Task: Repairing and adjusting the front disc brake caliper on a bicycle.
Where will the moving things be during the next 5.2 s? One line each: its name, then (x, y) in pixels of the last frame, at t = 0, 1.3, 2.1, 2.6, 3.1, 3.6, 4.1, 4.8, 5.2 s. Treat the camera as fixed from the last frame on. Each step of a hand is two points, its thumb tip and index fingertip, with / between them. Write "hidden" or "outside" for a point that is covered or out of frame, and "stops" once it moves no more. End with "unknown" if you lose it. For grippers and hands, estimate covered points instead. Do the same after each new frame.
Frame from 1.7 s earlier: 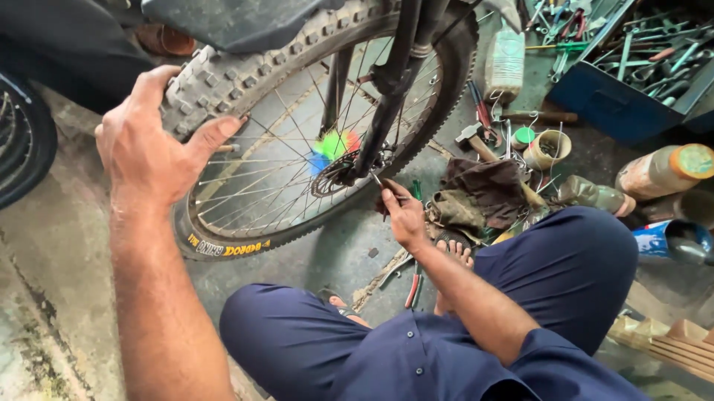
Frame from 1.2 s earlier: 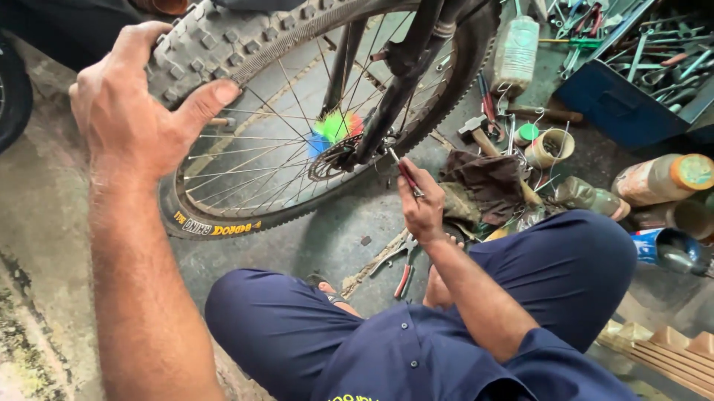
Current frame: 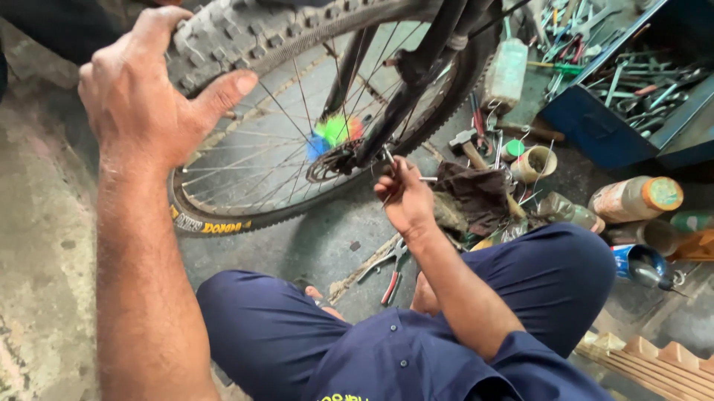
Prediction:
red three-way hex wrench: (399, 174) (399, 225) (380, 235) stops
left hand: (252, 86)/(185, 31) (258, 94)/(181, 18) (259, 95)/(178, 36) (254, 95)/(178, 37) (253, 93)/(180, 37) (252, 94)/(177, 37) (252, 98)/(179, 42) (252, 97)/(176, 41) (248, 98)/(173, 41)
right hand: (396, 170)/(400, 163) (403, 230)/(394, 220) (398, 148)/(392, 134) (390, 156)/(400, 142) (394, 148)/(396, 141) (392, 150)/(391, 141) (394, 149)/(395, 140) stops

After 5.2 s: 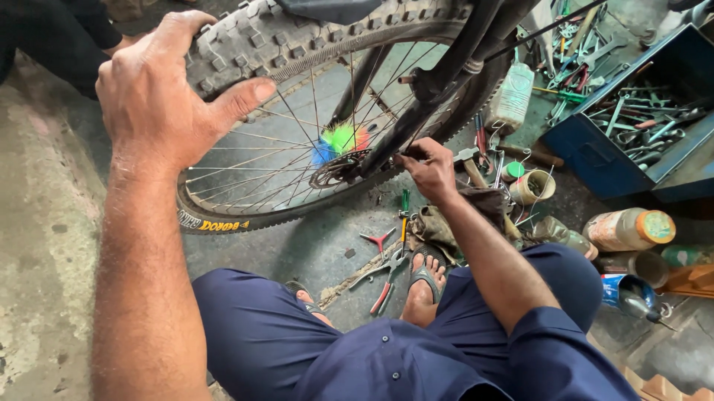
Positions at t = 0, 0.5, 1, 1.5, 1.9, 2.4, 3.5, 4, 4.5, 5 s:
bicycle front wheel and fork: (341, 144) (341, 144) (341, 144) (341, 144) (341, 144) (341, 144) (344, 149) (326, 161) (310, 142) (295, 138)
left hand: (270, 93)/(203, 30) (268, 94)/(205, 32) (269, 94)/(201, 33) (262, 94)/(205, 31) (271, 93)/(206, 32) (277, 93)/(214, 34) (265, 100)/(209, 38) (299, 118)/(223, 70) (209, 211)/(100, 190) (206, 245)/(162, 230)
right hand: (401, 158)/(406, 152) (399, 159)/(399, 151) (391, 166)/(400, 144) (400, 160)/(401, 153) (395, 158)/(406, 155) (402, 164)/(400, 150) (401, 162)/(401, 154) (400, 164)/(402, 158) (400, 259)/(392, 254) (407, 248)/(399, 234)

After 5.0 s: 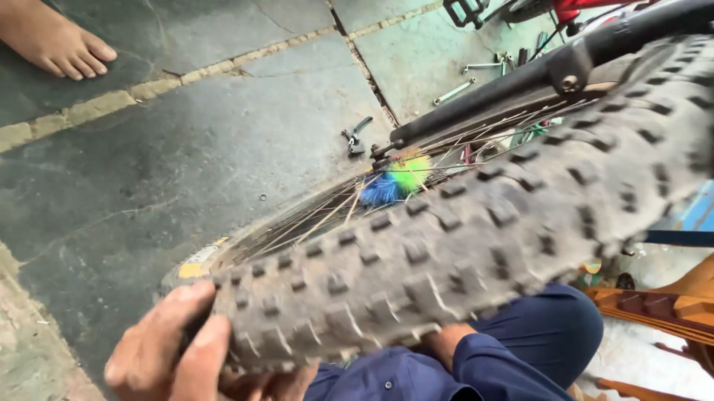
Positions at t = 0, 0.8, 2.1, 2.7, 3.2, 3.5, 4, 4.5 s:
red three-way hex wrench: hidden hidden (417, 209) (412, 200) (427, 223) (418, 212) (418, 208) (411, 219)
bicycle front wheel and fork: (402, 184) (392, 160) (429, 171) stops
left hand: (297, 345)/(213, 320) (251, 341)/(261, 327) (416, 189)/(425, 152) (442, 233)/(430, 203) (443, 215)/(436, 209) (439, 199)/(464, 161) (424, 204)/(443, 158) (422, 216)/(421, 207)
right hand: (364, 256)/(357, 239) (374, 265)/(371, 243) (423, 201)/(430, 191) (413, 214)/(426, 183) (434, 218)/(425, 211) (425, 206)/(427, 190) (422, 204)/(427, 185) (429, 210)/(415, 196)

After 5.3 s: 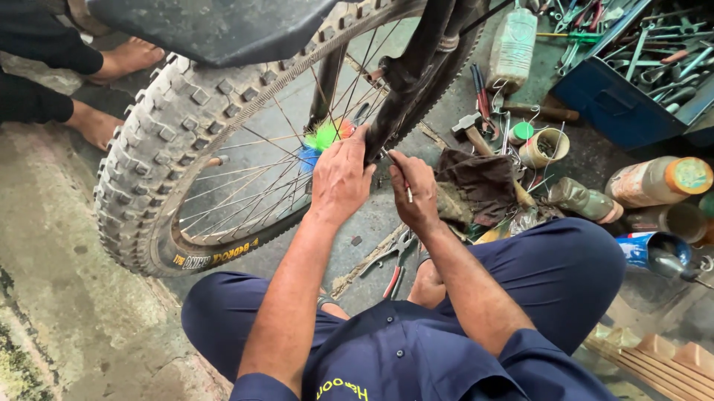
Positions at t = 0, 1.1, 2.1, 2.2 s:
red three-way hex wrench: (403, 180) (402, 190) (382, 199) (382, 200)
left hand: (372, 167)/(364, 123) (378, 181)/(418, 181) (201, 172)/(96, 121) (200, 173)/(95, 122)
right hand: (391, 168)/(392, 153) (388, 173)/(396, 168) (374, 184)/(379, 174) (373, 185)/(377, 175)

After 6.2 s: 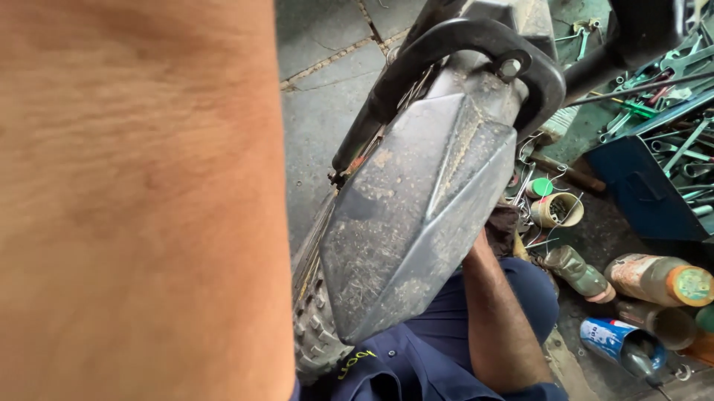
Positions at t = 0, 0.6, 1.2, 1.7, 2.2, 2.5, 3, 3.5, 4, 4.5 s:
red three-way hex wrench: hidden hidden hidden (401, 293) (389, 247) (395, 249) (422, 208) (411, 203) (408, 201) (403, 199)
bicycle front wheel and fork: (374, 184) (374, 184) (383, 192) (358, 189) (341, 163) (350, 167) (349, 179) stops
right hand: (436, 221)/(441, 205) (425, 206)/(428, 185) (464, 197)/(449, 170) (448, 196)/(429, 188) (389, 250)/(388, 246) (389, 253)/(389, 251) (423, 199)/(418, 201) (418, 194)/(414, 194) (412, 188)/(405, 189) (402, 188)/(400, 197)

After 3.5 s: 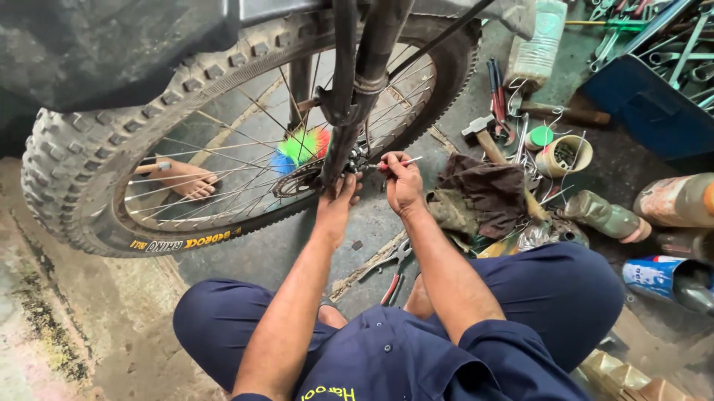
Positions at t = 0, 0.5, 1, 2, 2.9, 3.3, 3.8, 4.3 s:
right hand: (391, 154)/(387, 156) (383, 149)/(378, 153) (378, 154)/(379, 163) (375, 161)/(379, 170) (380, 159)/(378, 156) (391, 158)/(388, 156) stops

